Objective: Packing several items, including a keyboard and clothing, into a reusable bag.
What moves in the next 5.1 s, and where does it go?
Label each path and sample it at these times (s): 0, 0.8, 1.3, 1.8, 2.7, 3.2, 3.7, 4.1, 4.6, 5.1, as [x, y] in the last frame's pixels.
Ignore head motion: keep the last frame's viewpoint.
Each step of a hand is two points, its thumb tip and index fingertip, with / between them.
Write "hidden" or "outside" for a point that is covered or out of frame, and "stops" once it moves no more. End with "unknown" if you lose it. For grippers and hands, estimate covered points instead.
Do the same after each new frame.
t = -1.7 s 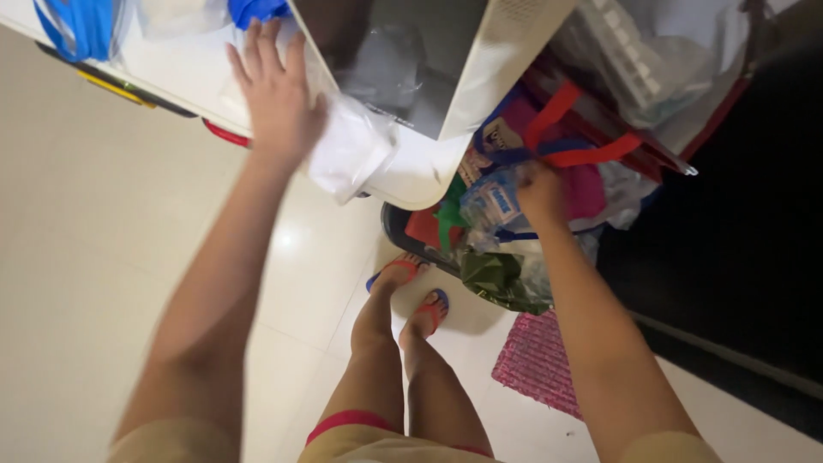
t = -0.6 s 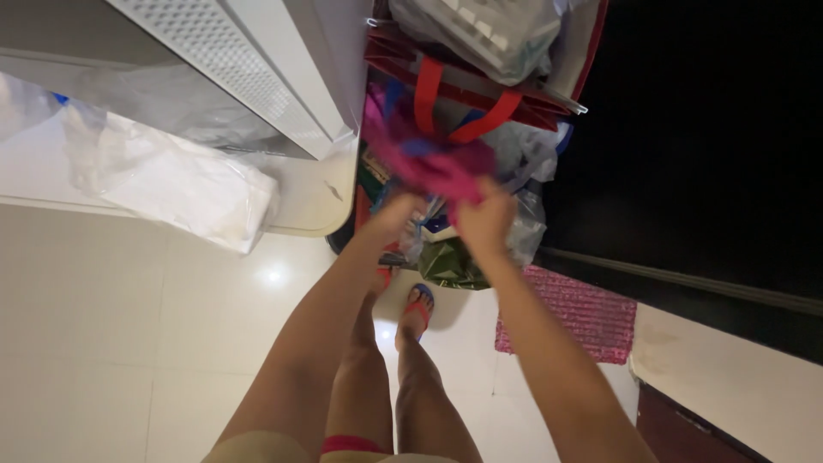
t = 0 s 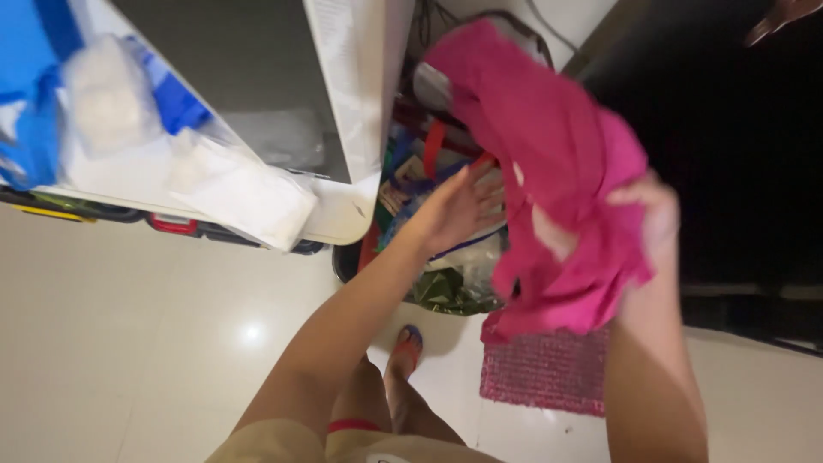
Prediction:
pink DALI tote bag: [559, 186] [500, 165] [530, 170] [488, 198] outside outside outside outside outside [34, 90]
left hand: [472, 178]/[500, 165] [458, 114]/[473, 114] [455, 151]/[467, 150] [346, 128]/[386, 138] outside unknown
right hand: [617, 189]/[594, 148] [567, 100]/[559, 89] [646, 65]/[626, 62] [700, 18]/outside outside outside outside [90, 145]/[66, 137] [88, 52]/[97, 48] [80, 47]/[120, 44]

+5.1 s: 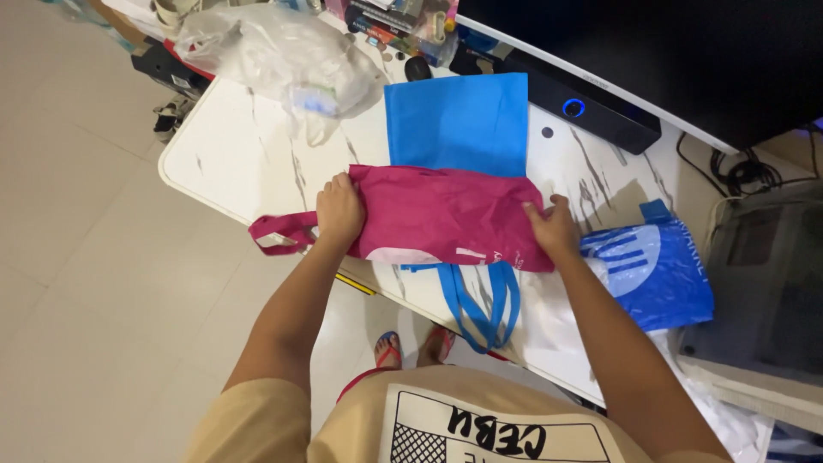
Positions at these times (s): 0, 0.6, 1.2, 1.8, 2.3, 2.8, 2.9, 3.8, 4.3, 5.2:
pink DALI tote bag: [447, 219] [444, 220] [464, 217] [472, 218] [485, 239] [499, 245] [507, 243] [494, 230] [500, 237] [488, 233]
left hand: [357, 186]/[347, 184] [326, 250]/[299, 230] [307, 243]/[300, 243] [397, 247]/[386, 238] [434, 189]/[431, 189] [428, 221]/[447, 220] [442, 246]/[442, 231] [389, 279]/[424, 276] [458, 249]/[436, 250] [442, 220]/[443, 210]
right hand: [525, 205]/[548, 204] [530, 204]/[553, 188] [393, 270]/[390, 213] [369, 259]/[384, 235] [439, 267]/[431, 266] [447, 290]/[451, 274] [441, 280]/[444, 270] [467, 282]/[460, 260] [480, 291]/[508, 261] [408, 302]/[409, 255]

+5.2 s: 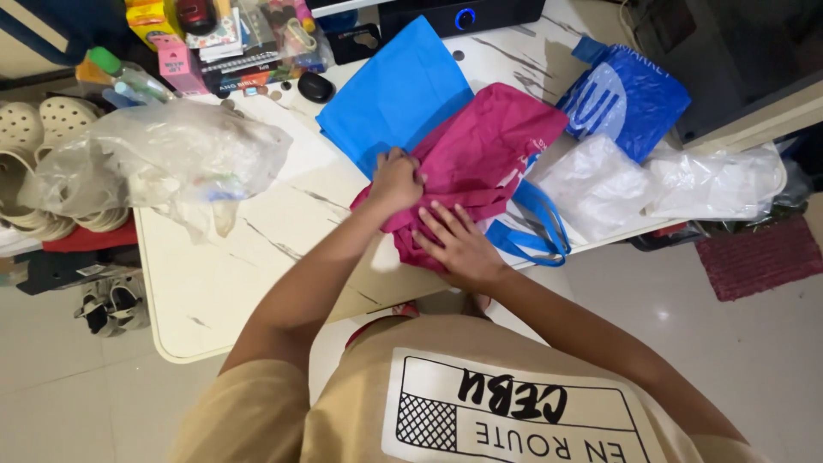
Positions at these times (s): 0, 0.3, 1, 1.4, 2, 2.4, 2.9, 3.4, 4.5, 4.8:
pink DALI tote bag: [469, 165] [455, 150] [446, 149] [452, 151] [452, 151] [449, 153] [445, 153] [460, 90] [618, 103] [643, 126]
light blue tote bag: [392, 100] [392, 100] [392, 100] [392, 100] [392, 100] [392, 100] [392, 100] [392, 100] [384, 198] [369, 188]
left hand: [421, 180]/[415, 171] [403, 172]/[396, 169] [422, 238]/[420, 184] [414, 184]/[417, 179] [415, 204]/[421, 160] [407, 185]/[424, 174] [411, 140]/[399, 138] [398, 104]/[410, 98] [482, 216]/[487, 212] [474, 258]/[486, 247]
right hand: [442, 270]/[416, 231] [449, 260]/[421, 229] [474, 186]/[461, 180] [471, 180]/[465, 178] [470, 228]/[445, 193] [482, 179]/[472, 168] [473, 144]/[491, 138] [497, 108]/[489, 98] [626, 112]/[615, 103] [656, 136]/[644, 122]

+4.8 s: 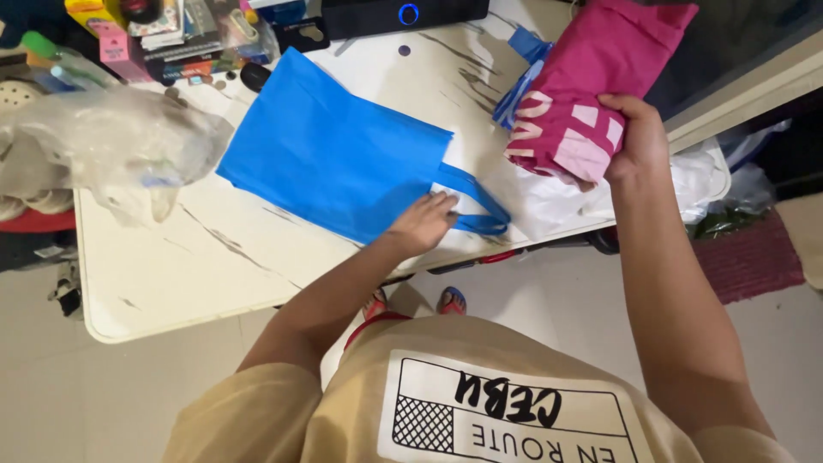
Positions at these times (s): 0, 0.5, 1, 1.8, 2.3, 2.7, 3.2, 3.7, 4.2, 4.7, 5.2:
pink DALI tote bag: [594, 87] [569, 104] [434, 219] [402, 119] [388, 47] [346, 65] hidden hidden hidden hidden hidden
light blue tote bag: [337, 152] [333, 151] [292, 146] [329, 127] [409, 73] [379, 92] [379, 122] [371, 136] [371, 119] [387, 135] [387, 135]
left hand: [443, 228]/[455, 217] [401, 143]/[391, 113] [346, 172]/[334, 149] [381, 66]/[366, 91] outside/[372, 41] outside/[305, 22] [372, 86]/[359, 89] [390, 111]/[382, 75] [426, 135]/[423, 124] [581, 120]/[567, 116] [815, 184]/[814, 183]
right hand: [605, 96]/[596, 85] [580, 108]/[563, 98] [444, 208]/[434, 203] [405, 97]/[391, 89] [354, 24]/[345, 27] [330, 57]/[353, 35] [332, 108]/[340, 110] [345, 110]/[358, 91] [406, 163]/[397, 149] [668, 222]/[659, 202] outside

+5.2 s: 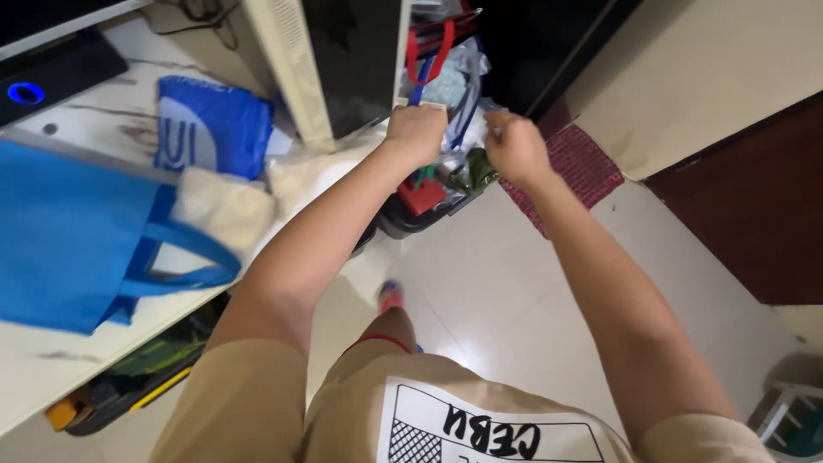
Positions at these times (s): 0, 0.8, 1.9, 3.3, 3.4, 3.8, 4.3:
purple fabric bag: hidden outside [394, 28] outside outside outside outside
white keyboard in a plastic bag: hidden [415, 15] [415, 15] outside outside outside outside
left hand: [428, 138]/[431, 136] [457, 87]/[458, 71] [452, 43]/[433, 32] outside outside [460, 23]/[452, 34] outside
right hand: [491, 134]/[484, 116] [462, 26]/outside [406, 44]/[388, 17] outside outside outside outside

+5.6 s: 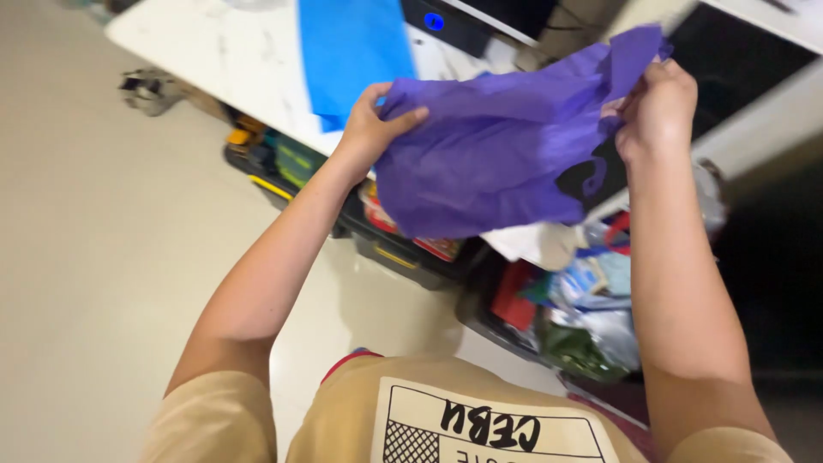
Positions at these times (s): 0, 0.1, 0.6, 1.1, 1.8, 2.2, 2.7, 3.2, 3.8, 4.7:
purple fabric bag: [495, 148] [450, 129] [354, 117] [361, 98] [353, 80] [349, 64] [348, 32] [335, 47] [344, 79] [346, 66]
left hand: [408, 100]/[402, 93] [364, 97]/[362, 88] [275, 24]/[284, 9] [255, 59]/[272, 56] [281, 19]/[277, 5] [307, 115]/[316, 90] [256, 58]/[262, 46] [245, 77]/[254, 46] [285, 125]/[312, 103] [283, 27]/[280, 23]
right hand: [649, 53]/[636, 62] [600, 44]/[583, 41] [467, 64]/[478, 28] [468, 29]/[458, 27] [466, 34]/[469, 39] [417, 131]/[420, 119] [470, 76]/[477, 62] [460, 107]/[459, 90] [374, 144]/[349, 107] [401, 66]/[404, 59]

